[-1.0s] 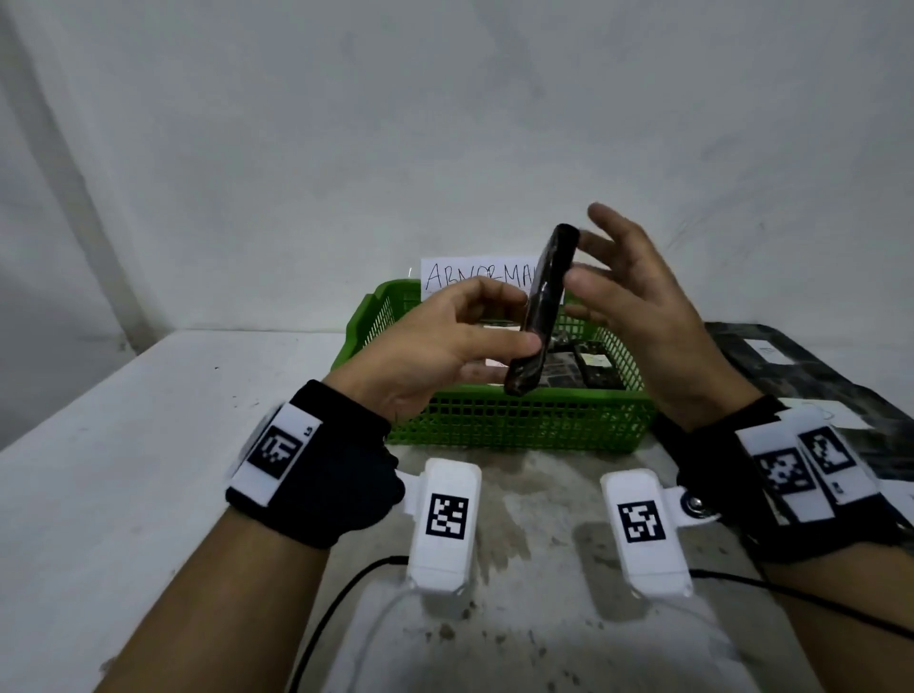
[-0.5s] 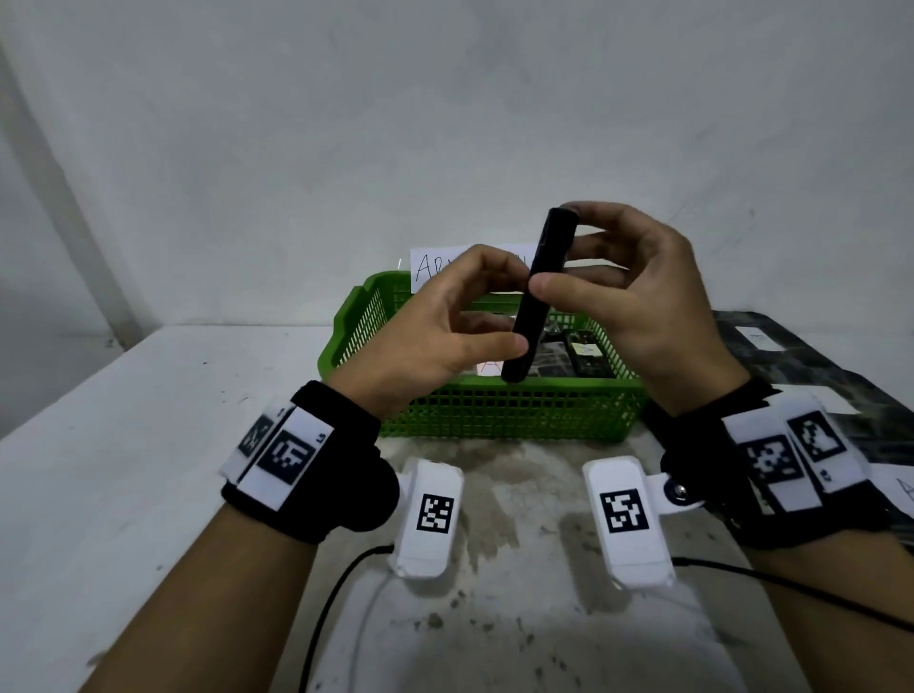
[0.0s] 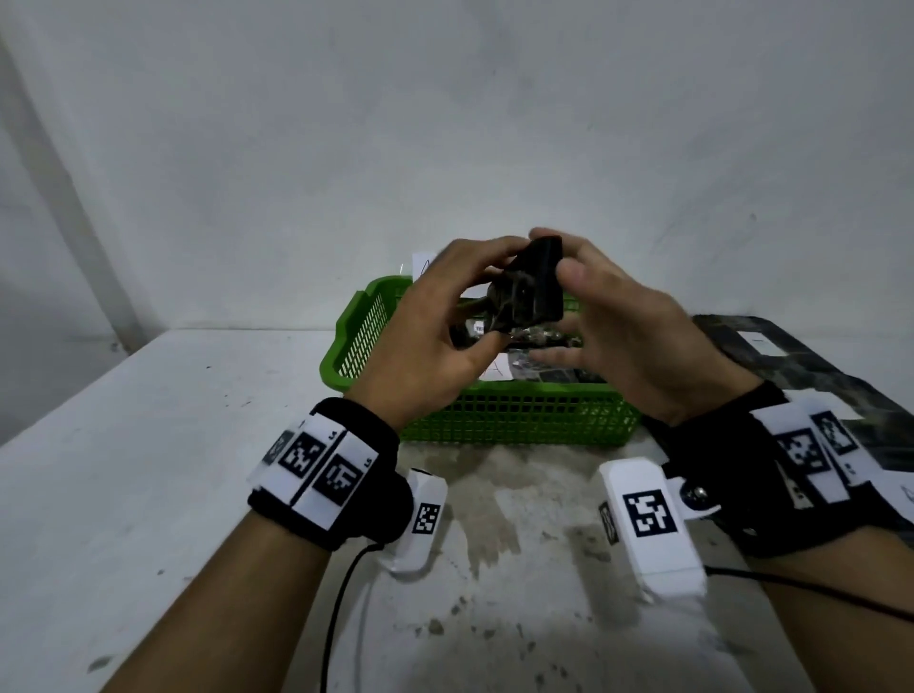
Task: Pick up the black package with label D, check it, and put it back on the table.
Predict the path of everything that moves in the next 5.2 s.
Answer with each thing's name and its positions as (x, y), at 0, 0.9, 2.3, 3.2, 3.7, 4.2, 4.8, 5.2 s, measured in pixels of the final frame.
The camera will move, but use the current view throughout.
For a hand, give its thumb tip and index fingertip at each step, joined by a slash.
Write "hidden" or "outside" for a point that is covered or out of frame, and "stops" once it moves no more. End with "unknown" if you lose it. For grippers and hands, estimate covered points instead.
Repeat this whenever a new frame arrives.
slim black package with label D: (528, 286) (539, 303) (523, 307) (735, 530) (716, 528) (728, 528) (724, 527) (720, 528)
small black package with white label: hidden hidden hidden (703, 417) (703, 417) (703, 417) (687, 430) (700, 431)
left hand: (505, 331)/(523, 245) (530, 333)/(527, 289) (523, 338)/(520, 277) (727, 505)/(719, 502) (689, 520)/(681, 525) (702, 521)/(695, 519) (722, 515)/(699, 490) (728, 537)/(698, 492)
right hand: (555, 271)/(520, 234) (541, 276)/(552, 218) (530, 284)/(523, 267) (765, 477)/(760, 440) (793, 570)/(755, 467) (762, 526)/(746, 461) (664, 417)/(668, 415) (695, 421)/(685, 419)

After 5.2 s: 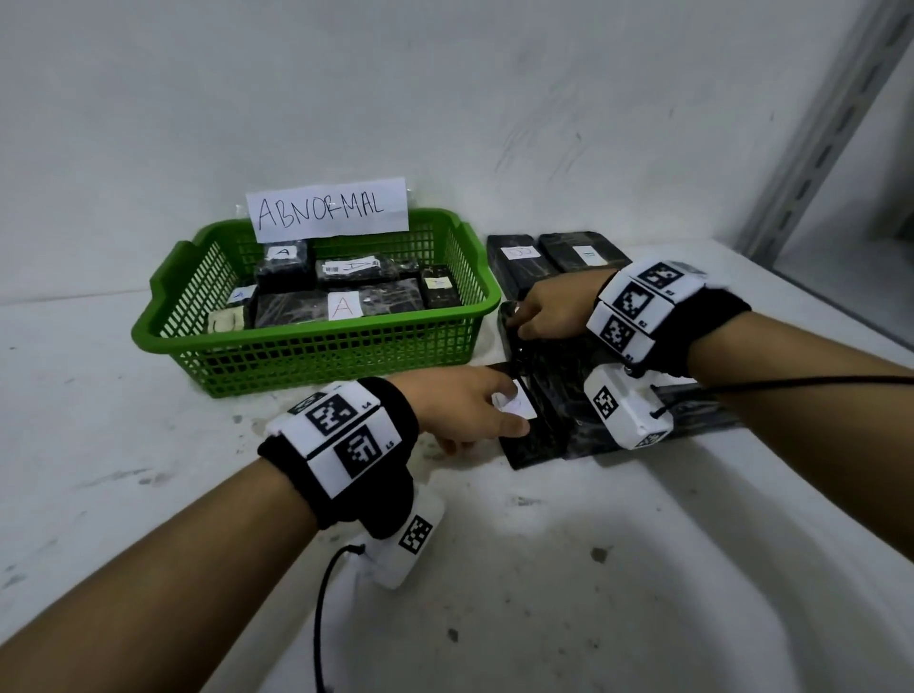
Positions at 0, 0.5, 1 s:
small black package with white label: (523, 340) (527, 331) (526, 321)
left hand: (526, 421)/(516, 390) (516, 442)/(524, 387) (496, 372)/(490, 378)
right hand: (517, 332)/(517, 331) (522, 348)/(523, 336) (514, 227)/(530, 257)

